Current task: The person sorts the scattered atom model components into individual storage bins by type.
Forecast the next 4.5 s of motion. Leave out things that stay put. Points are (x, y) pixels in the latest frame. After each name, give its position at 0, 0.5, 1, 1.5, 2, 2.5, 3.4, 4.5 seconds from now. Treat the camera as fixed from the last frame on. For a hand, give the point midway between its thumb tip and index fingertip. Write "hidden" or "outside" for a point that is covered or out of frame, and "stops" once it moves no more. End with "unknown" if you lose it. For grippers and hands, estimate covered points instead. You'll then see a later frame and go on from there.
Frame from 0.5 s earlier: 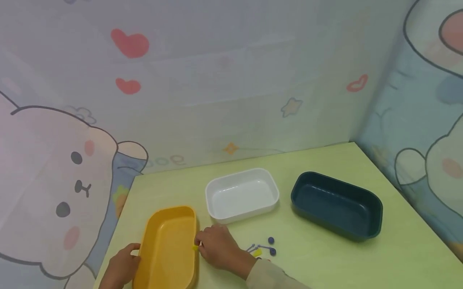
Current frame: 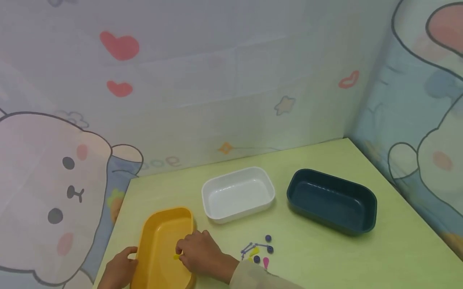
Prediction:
right hand: (182, 249) (178, 252) (178, 251) (178, 251) (195, 239) (233, 223) (254, 239) (253, 240)

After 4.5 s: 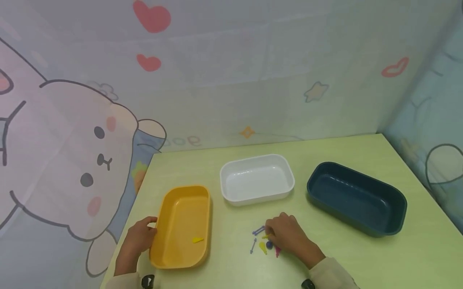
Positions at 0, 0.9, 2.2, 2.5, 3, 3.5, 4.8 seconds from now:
yellow teardrop-shaped model piece: (265, 237) (236, 220) (199, 226) (194, 226) (200, 237) stops
right hand: (265, 229) (238, 215) (203, 220) (198, 221) (197, 221) (202, 219) (246, 222)

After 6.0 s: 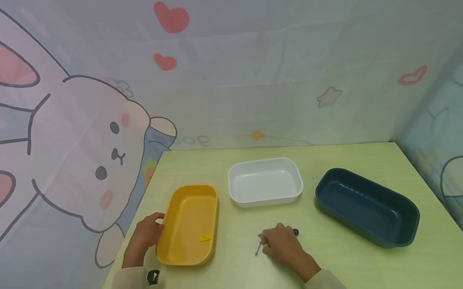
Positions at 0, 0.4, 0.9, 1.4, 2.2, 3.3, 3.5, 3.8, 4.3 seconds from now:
yellow teardrop-shaped model piece: (265, 246) (251, 241) (231, 235) (211, 229) (197, 231) (193, 250) stops
right hand: (262, 240) (258, 233) (233, 225) (210, 225) (198, 227) (220, 220) (233, 218) (252, 221) (268, 233)

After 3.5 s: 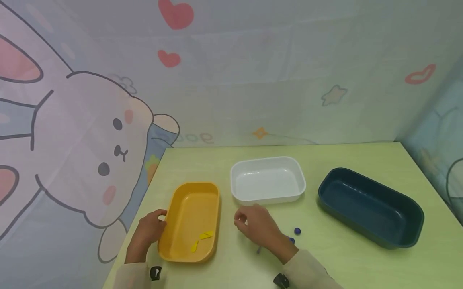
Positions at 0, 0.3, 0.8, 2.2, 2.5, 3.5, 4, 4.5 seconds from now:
pink teardrop-shaped model piece: (285, 254) (285, 254) hidden hidden (277, 239) (225, 234) (202, 240) (199, 244)
right hand: (235, 216) (254, 220) (270, 232) (281, 242) (273, 236) (223, 229) (204, 235) (200, 238)

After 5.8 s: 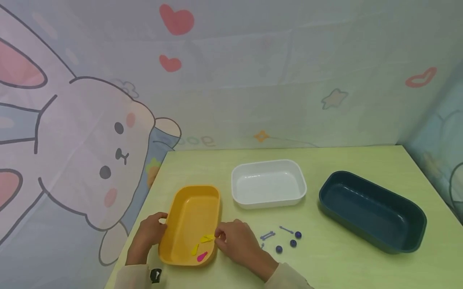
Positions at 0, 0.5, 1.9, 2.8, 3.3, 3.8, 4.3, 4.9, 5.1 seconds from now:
thin lavender connector rod: (287, 229) (287, 229) hidden (282, 226) (281, 224) (282, 208) (281, 195) (277, 197) (269, 169)
left hand: (170, 215) (175, 203) (234, 177) stops
right hand: (216, 233) (233, 223) (279, 218) (282, 221) (281, 220) (280, 206) (279, 192) stops

